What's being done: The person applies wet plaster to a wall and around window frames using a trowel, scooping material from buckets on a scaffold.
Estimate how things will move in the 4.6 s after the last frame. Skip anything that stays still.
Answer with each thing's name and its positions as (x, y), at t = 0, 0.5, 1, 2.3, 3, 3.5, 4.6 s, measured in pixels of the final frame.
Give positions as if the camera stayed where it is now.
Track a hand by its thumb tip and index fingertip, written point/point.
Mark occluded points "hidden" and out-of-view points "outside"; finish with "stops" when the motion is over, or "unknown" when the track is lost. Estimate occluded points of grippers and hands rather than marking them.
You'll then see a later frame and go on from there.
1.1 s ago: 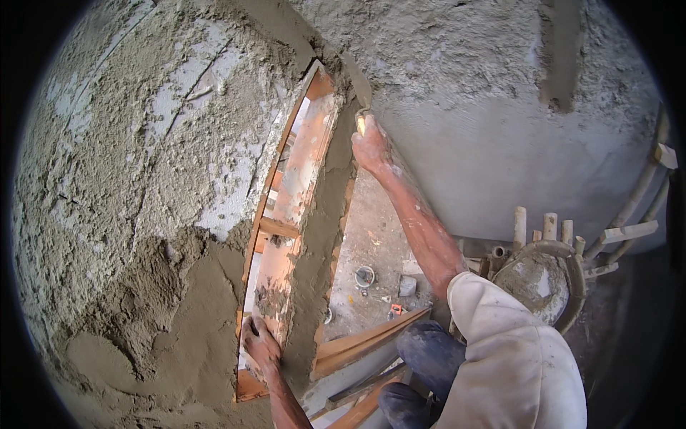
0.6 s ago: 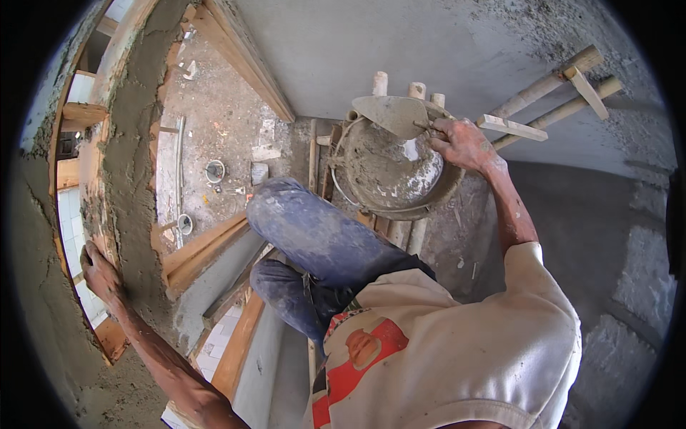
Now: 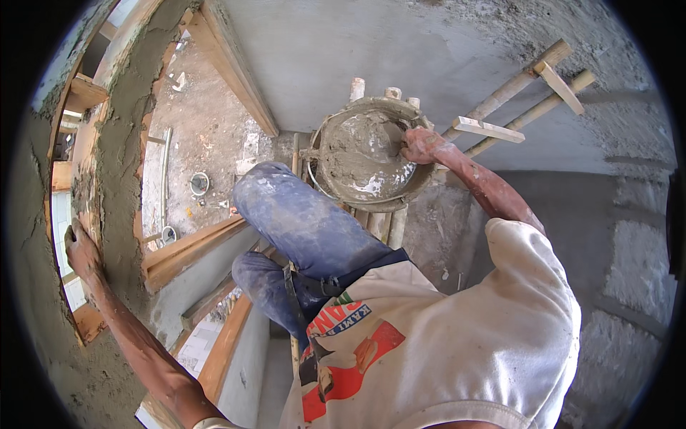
metal trowel with wooden handle: (386, 139) (381, 142) outside hidden outside (194, 1) (382, 155)
left hand: (74, 219)/(72, 226) (73, 221)/(71, 228) (76, 235)/(74, 240) (80, 232)/(78, 240) (79, 234)/(76, 238) (80, 219)/(78, 225) (79, 216)/(76, 224)
right hand: (406, 146)/(413, 145) (407, 166)/(415, 173) (373, 42)/(366, 29) outside outside (200, 16)/(196, 29) (402, 174)/(402, 169)

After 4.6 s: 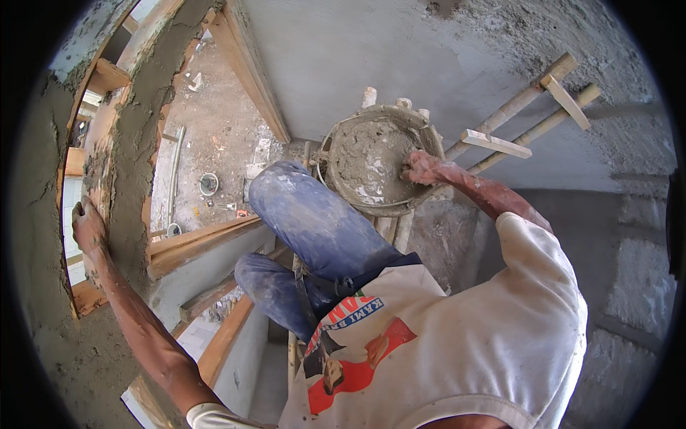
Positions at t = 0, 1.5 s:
right hand: (409, 180)/(409, 176) (100, 108)/(108, 76)

